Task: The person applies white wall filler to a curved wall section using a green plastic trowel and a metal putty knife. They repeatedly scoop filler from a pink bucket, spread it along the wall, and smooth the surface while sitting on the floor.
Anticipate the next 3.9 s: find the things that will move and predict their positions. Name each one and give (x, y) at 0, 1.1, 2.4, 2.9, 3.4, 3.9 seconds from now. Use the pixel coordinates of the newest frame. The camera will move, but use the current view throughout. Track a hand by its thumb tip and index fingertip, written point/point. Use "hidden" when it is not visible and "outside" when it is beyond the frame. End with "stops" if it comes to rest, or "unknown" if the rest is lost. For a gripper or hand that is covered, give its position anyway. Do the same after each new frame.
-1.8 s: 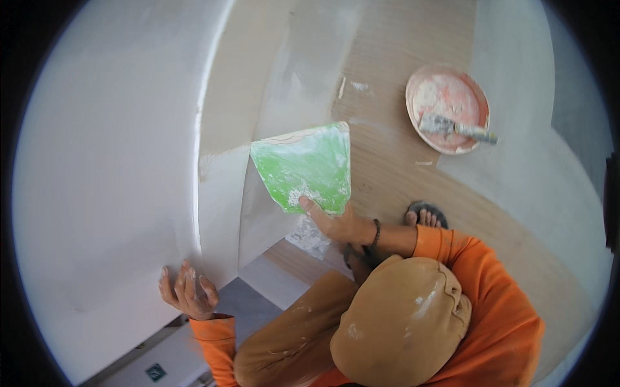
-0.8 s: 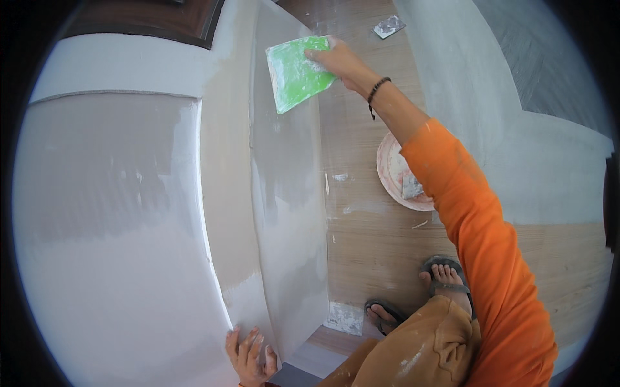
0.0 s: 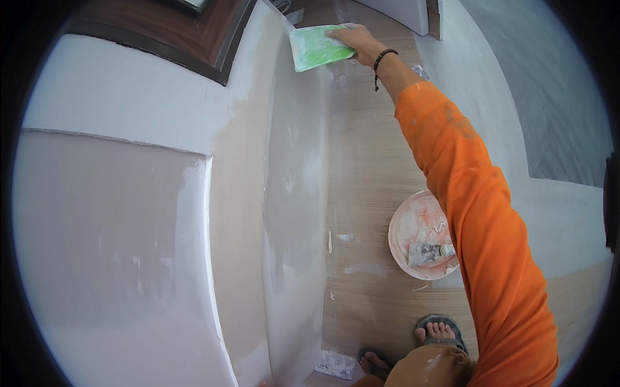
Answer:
green plastic trowel: (321, 46) (316, 41) (314, 122) (309, 183) (309, 212) (309, 257)
right hand: (325, 33)/(333, 34) (322, 28)/(323, 32) (321, 104)/(323, 100) (319, 162)/(319, 149) (316, 193)/(319, 172) (315, 236)/(319, 211)

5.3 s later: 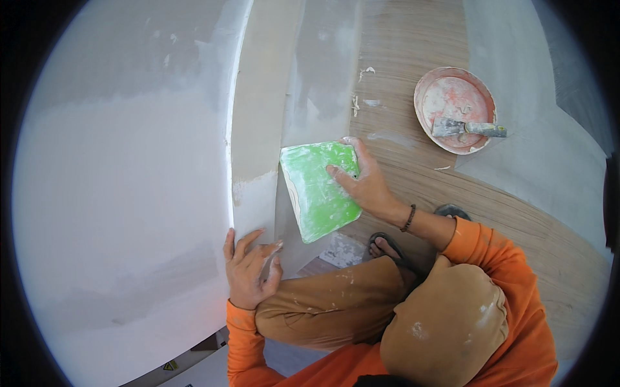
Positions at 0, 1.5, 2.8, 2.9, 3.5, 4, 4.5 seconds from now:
green plastic trowel: (319, 188) (319, 199) (318, 185) (319, 205) (341, 147) (336, 129) (388, 141)
left hand: (272, 258)/(278, 246) (269, 257)/(275, 247) (270, 257)/(277, 245) (271, 258)/(277, 244) (270, 256)/(276, 244) (272, 257)/(279, 244) (369, 224)/(364, 203)
right hand: (331, 168)/(341, 144) (329, 175)/(338, 151) (329, 165)/(339, 141) (325, 183)/(333, 156) (351, 132)/(363, 108) (349, 114)/(362, 92) (411, 139)/(414, 124)

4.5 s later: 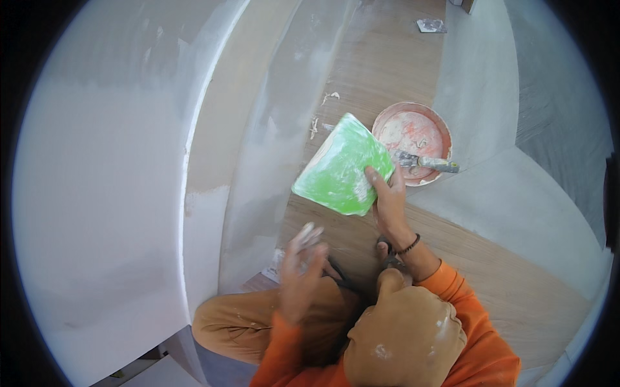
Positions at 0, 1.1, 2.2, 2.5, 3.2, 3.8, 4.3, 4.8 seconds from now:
green plastic trowel: (344, 168) (357, 161) (390, 172) (368, 162) (393, 164) (422, 175) (381, 183) (380, 166)
metal putty knife: (424, 162) (433, 192) (418, 164) (437, 170) (437, 153) (467, 151) (432, 162) (420, 180)
left hand: (318, 247)/(314, 226) (354, 172)/(352, 162) (391, 182)/(393, 183) (367, 171)/(369, 165) (395, 182)/(392, 170) (416, 209)/(406, 175) (385, 193)/(385, 183) (385, 178)/(384, 169)
right hand: (366, 169)/(371, 154) (443, 213)/(440, 191) (426, 187)/(424, 163) (439, 190)/(438, 169) (436, 177)/(439, 155) (452, 176)/(465, 150) (433, 179)/(432, 164) (430, 198)/(425, 179)

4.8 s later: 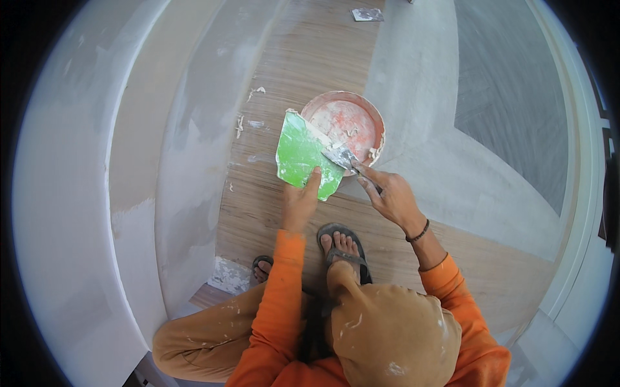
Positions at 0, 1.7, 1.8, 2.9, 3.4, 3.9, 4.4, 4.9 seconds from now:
green plastic trowel: (307, 157) (297, 159) (299, 158) (314, 172) (307, 171) (285, 162) (291, 162) (291, 160)
metal putty knife: (351, 166) (352, 168) (347, 169) (343, 156) (356, 141) (341, 165) (345, 163) (341, 172)
left hand: (313, 168)/(311, 160) (304, 173)/(298, 159) (308, 174)/(303, 160) (318, 188)/(314, 176) (313, 188)/(307, 173) (302, 175)/(283, 159) (305, 175)/(286, 158) (303, 174)/(288, 156)
right hand: (364, 184)/(357, 166) (367, 187)/(362, 169) (363, 186)/(358, 169) (355, 166)/(352, 157) (360, 158)/(359, 146) (350, 184)/(350, 170) (354, 179)/(352, 167) (351, 185)/(349, 173)

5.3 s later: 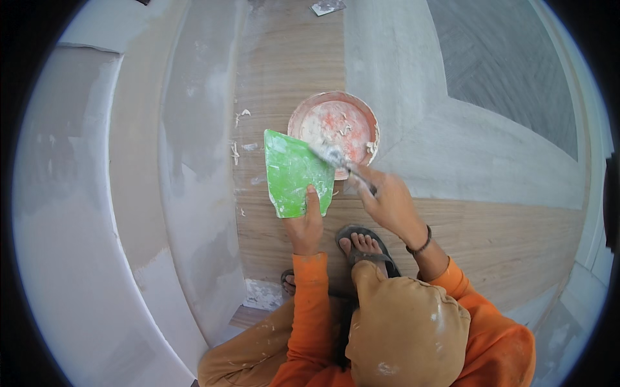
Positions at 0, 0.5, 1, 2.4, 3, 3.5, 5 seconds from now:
green plastic trowel: (294, 174) (299, 171) (313, 177) (296, 142) (299, 156) (296, 159) (275, 53)
metal putty knife: (344, 164) (334, 166) (330, 168) (424, 160) (394, 154) (355, 133) (319, 83)
shallow pink bucket: (333, 134) (333, 134) (333, 134) (333, 134) (333, 134) (333, 134) (325, 114)
right hand: (354, 184)/(352, 170) (348, 186)/(344, 170) (349, 184)/(345, 167) (436, 175)/(426, 160) (405, 162)/(401, 168) (379, 165)/(381, 151) (287, 59)/(281, 52)

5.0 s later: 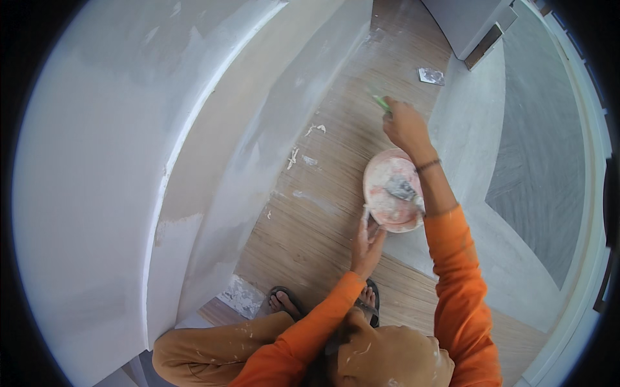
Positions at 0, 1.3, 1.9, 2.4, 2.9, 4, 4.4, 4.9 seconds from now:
green plastic trowel: (380, 100) (332, 142) (338, 166) (341, 182) (304, 169) (436, 186) (430, 194) (391, 253)
shallow pink bucket: (395, 191) (424, 190) stops
left hand: (382, 228)/(368, 208) (304, 225)/(273, 220) (302, 215)/(281, 206) (284, 207)/(279, 201) (286, 197)/(277, 185) (283, 206)/(285, 204) (272, 207)/(272, 198) (271, 221)/(265, 210)
right hand: (388, 113)/(386, 101) (328, 154)/(321, 141) (352, 175)/(349, 151) (351, 181)/(358, 169) (309, 172)/(321, 159) (448, 202)/(455, 186) (442, 220)/(442, 198) (402, 258)/(407, 242)

